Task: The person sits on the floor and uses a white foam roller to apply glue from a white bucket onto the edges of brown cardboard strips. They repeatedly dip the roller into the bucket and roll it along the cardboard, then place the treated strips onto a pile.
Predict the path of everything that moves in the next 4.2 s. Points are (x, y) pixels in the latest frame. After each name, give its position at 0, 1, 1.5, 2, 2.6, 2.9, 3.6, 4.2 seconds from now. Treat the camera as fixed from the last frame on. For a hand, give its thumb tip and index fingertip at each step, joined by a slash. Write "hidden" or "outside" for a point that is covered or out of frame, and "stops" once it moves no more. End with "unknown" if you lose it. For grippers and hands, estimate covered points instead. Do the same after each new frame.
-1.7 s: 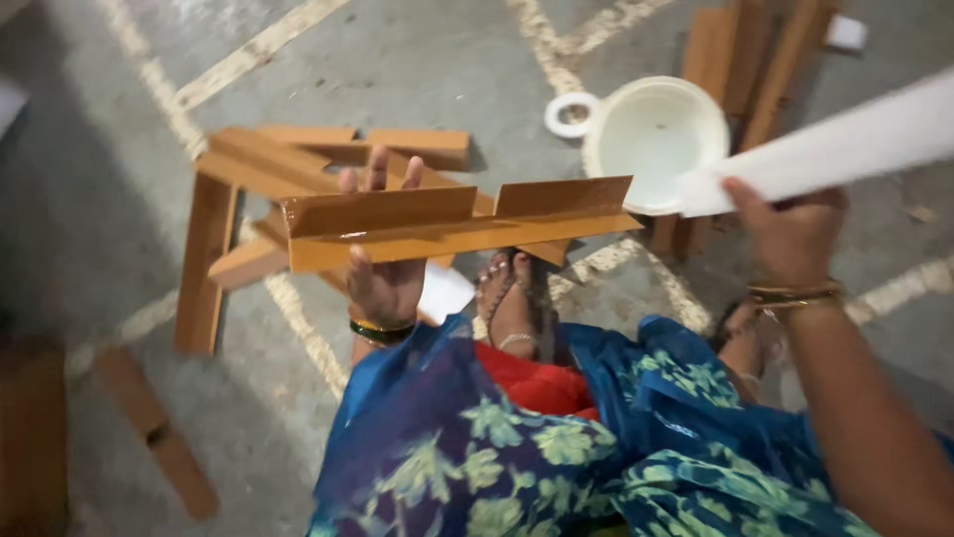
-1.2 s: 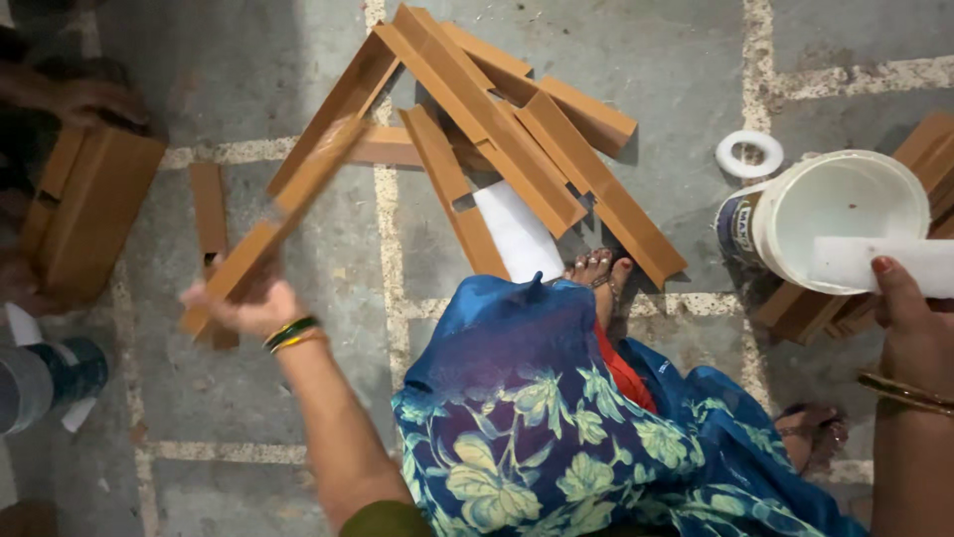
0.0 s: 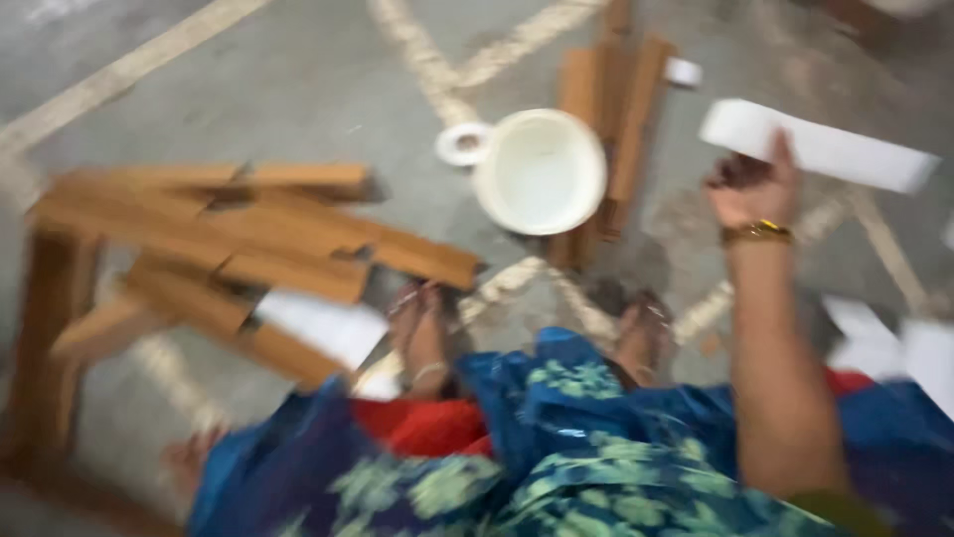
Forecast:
white foam strip: (817, 146) (901, 186) (904, 119) (784, 125) (715, 139) (732, 142) (624, 89) (609, 87)
bundle of brown cardboard strips: (637, 134) (713, 111) (717, 126) (335, 143) (377, 146) (373, 152) (387, 118) (387, 118)
notched brown cardboard strip: hidden hidden hidden hidden hidden hidden (330, 170) (322, 121)
left hand: (198, 370)/(217, 357) (643, 182)/(638, 155) (610, 96)/(604, 109) (331, 216)/(326, 206) (386, 175)/(380, 178) (365, 166)/(364, 166) (313, 192)/(356, 175) (272, 154)/(358, 171)
right hand: (787, 128)/(759, 142) (898, 175)/(856, 163) (932, 162)/(895, 169) (821, 144)/(792, 134) (663, 153)/(676, 124) (656, 163)/(681, 131) (527, 151)/(549, 126) (537, 151)/(553, 129)

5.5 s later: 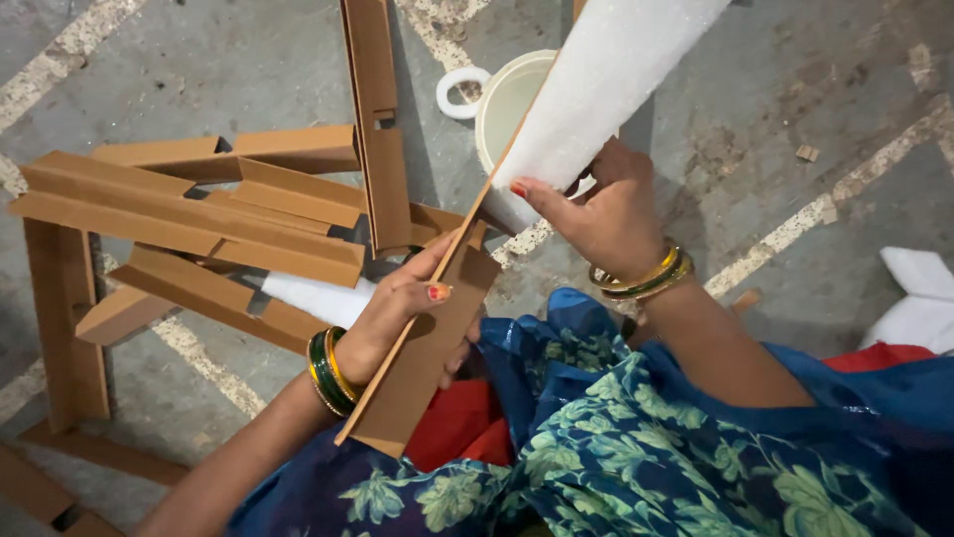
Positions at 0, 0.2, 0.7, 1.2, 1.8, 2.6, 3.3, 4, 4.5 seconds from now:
white foam strip: (604, 82) (543, 83) (659, 59) (624, 79) (858, 38) (649, 212) (737, 73) (746, 61) (675, 178)
notched brown cardboard strip: (455, 268) (451, 270) (466, 259) (457, 259) (454, 262) (446, 223) (450, 238) (436, 236) (428, 223)
left hand: (439, 289)/(476, 233) (439, 290)/(473, 232) (445, 299)/(476, 242) (439, 296)/(470, 236) (425, 301)/(471, 248) (399, 278)/(458, 227) (382, 279)/(447, 323) (388, 287)/(449, 276) (372, 277)/(444, 322)
right hand: (519, 185)/(530, 155) (516, 209)/(526, 166) (571, 138)/(594, 108) (509, 207)/(525, 180) (654, 78)/(687, 64) (546, 182)/(574, 148) (636, 37)/(649, 19) (618, 36)/outside (535, 140)/(552, 110)

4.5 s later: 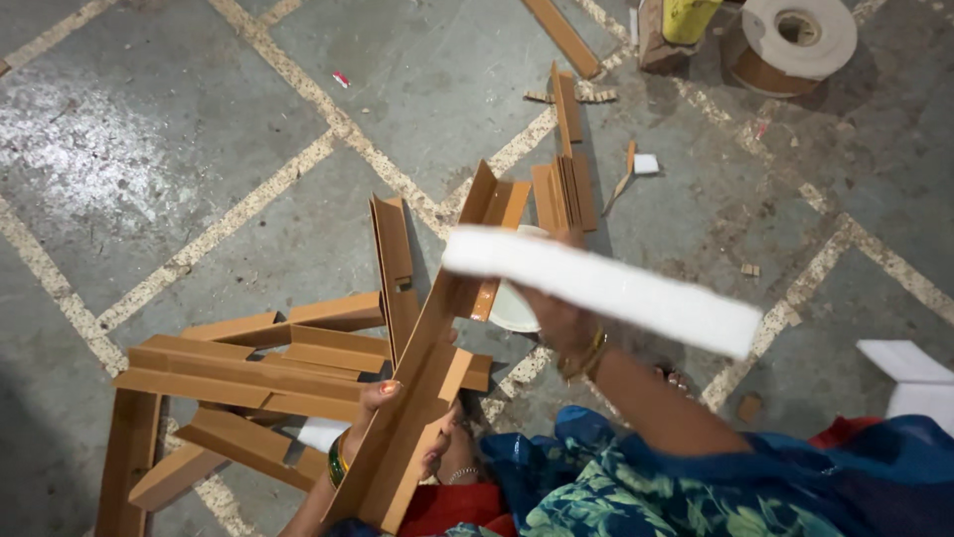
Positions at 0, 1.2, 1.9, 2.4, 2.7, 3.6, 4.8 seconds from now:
white foam strip: (599, 288) (547, 212) (606, 240) (596, 411) (583, 420) (593, 427) (583, 381)
notched brown cardboard strip: (432, 340) (366, 284) (331, 293) (327, 304) (287, 351) (316, 412) (281, 403)
left hand: (391, 384)/(450, 421) (370, 361)/(389, 322) (407, 377)/(383, 314) (433, 394)/(393, 309) (330, 413)/(333, 299) (382, 439)/(332, 356) (314, 419)/(257, 378)
right hand: (499, 273)/(508, 254) (510, 276)/(524, 246) (524, 308)/(527, 264) (487, 355)/(486, 320) (487, 366)/(480, 330) (490, 397)/(478, 339) (486, 358)/(487, 320)

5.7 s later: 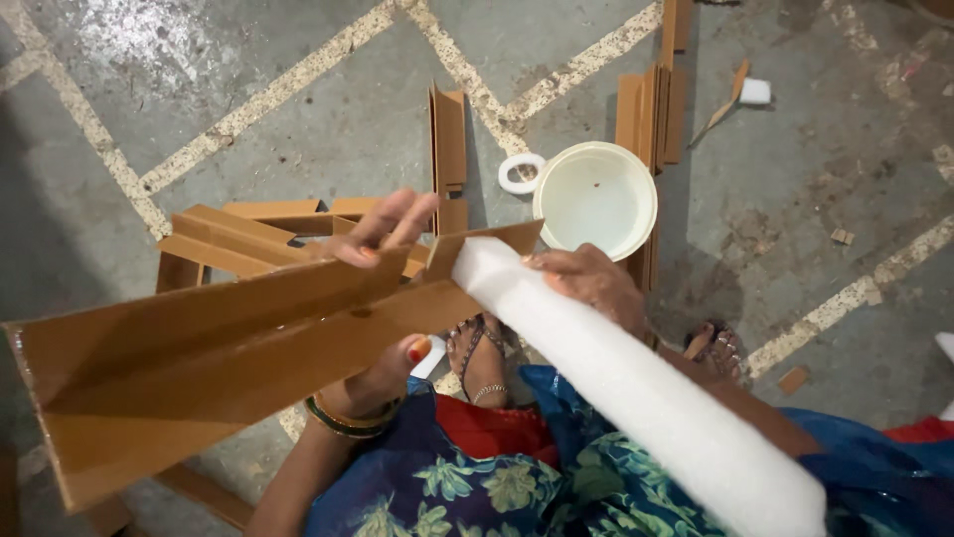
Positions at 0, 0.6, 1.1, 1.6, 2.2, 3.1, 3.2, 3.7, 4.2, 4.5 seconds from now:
white foam strip: (638, 391) (605, 410) (655, 321) (656, 143) (676, 167) (627, 153) (630, 159) (668, 137) (698, 164) (665, 162)
notched brown cardboard strip: (365, 313) (377, 315) (347, 335) (346, 312) (355, 291) (435, 330) (431, 332) (435, 341) (440, 337) (458, 318)
left hand: (440, 330)/(449, 321) (423, 320)/(439, 300) (371, 319)/(342, 251) (399, 336)/(327, 249) (437, 329)/(372, 245) (487, 358)/(464, 322) (466, 345)/(455, 319) (448, 388)/(434, 333) (493, 395)/(475, 274) (475, 373)/(455, 285)
right hand: (542, 314)/(552, 280) (527, 332)/(539, 307) (596, 254)/(602, 251) (589, 208)/(608, 183) (616, 206)/(618, 180) (527, 251)/(526, 222) (522, 268)/(526, 233) (587, 213)/(601, 188) (559, 256)/(568, 220) (554, 257)/(559, 226)

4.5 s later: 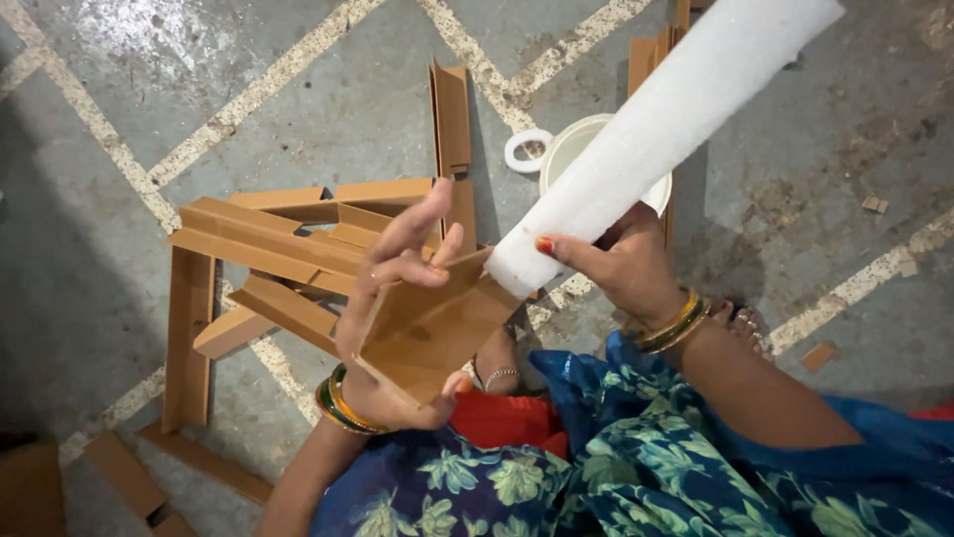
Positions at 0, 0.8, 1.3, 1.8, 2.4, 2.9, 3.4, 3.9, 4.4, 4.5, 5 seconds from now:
white foam strip: (663, 137) (533, 186) (523, 193) (530, 186) (514, 187) (499, 178) (493, 181) (507, 173) (664, 174) (701, 190) (671, 316)
notched brown cardboard strip: (444, 316) (408, 286) (395, 286) (412, 274) (403, 277) (395, 275) (396, 271) (401, 269) (388, 243) (383, 242) (369, 263)
left hand: (464, 373)/(439, 282) (406, 329)/(357, 251) (400, 323)/(338, 251) (399, 309)/(338, 256) (373, 298)/(323, 253) (360, 294)/(304, 254) (361, 292)/(307, 253) (389, 288)/(322, 234) (421, 246)/(369, 209) (407, 247)/(356, 203) (382, 289)/(320, 193)
right hand: (551, 243)/(556, 211) (489, 252)/(496, 236) (470, 260)/(471, 253) (497, 249)/(508, 231) (481, 247)/(494, 220) (476, 247)/(488, 222) (477, 249)/(487, 227) (475, 241)/(480, 217) (554, 252)/(565, 226) (568, 253)/(579, 224) (570, 260)/(588, 238)

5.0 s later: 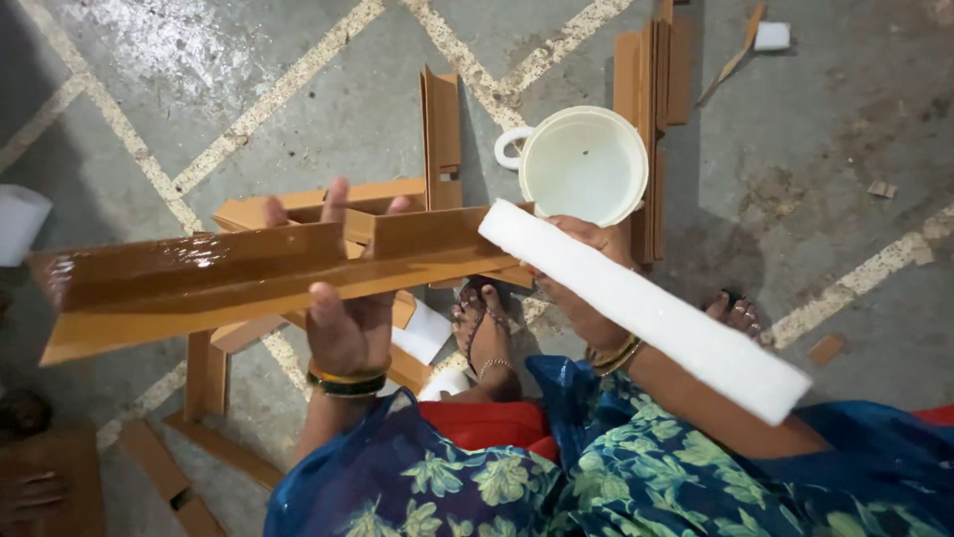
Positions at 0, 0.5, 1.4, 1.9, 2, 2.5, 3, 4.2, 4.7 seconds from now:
white foam strip: (641, 309) (585, 342) (705, 310) (570, 375) (546, 380) (535, 391) (551, 371) (652, 313) (634, 147)
notched brown cardboard strip: (320, 268) (338, 280) (297, 319) (321, 308) (338, 306) (349, 282) (351, 279) (399, 256) (385, 301)
left hand: (326, 294)/(274, 201) (369, 299)/(304, 201) (303, 346)/(233, 264) (356, 345)/(298, 229) (372, 342)/(323, 222) (397, 321)/(386, 207) (405, 296)/(393, 212) (468, 307)/(425, 219) (460, 330)/(415, 208)
right hand: (537, 255)/(555, 232) (479, 297)/(490, 270) (568, 258)/(569, 234) (520, 296)/(519, 281) (505, 309)/(503, 292) (486, 313)/(480, 290) (496, 269)/(501, 255) (516, 250)/(524, 216) (544, 247)/(550, 212)

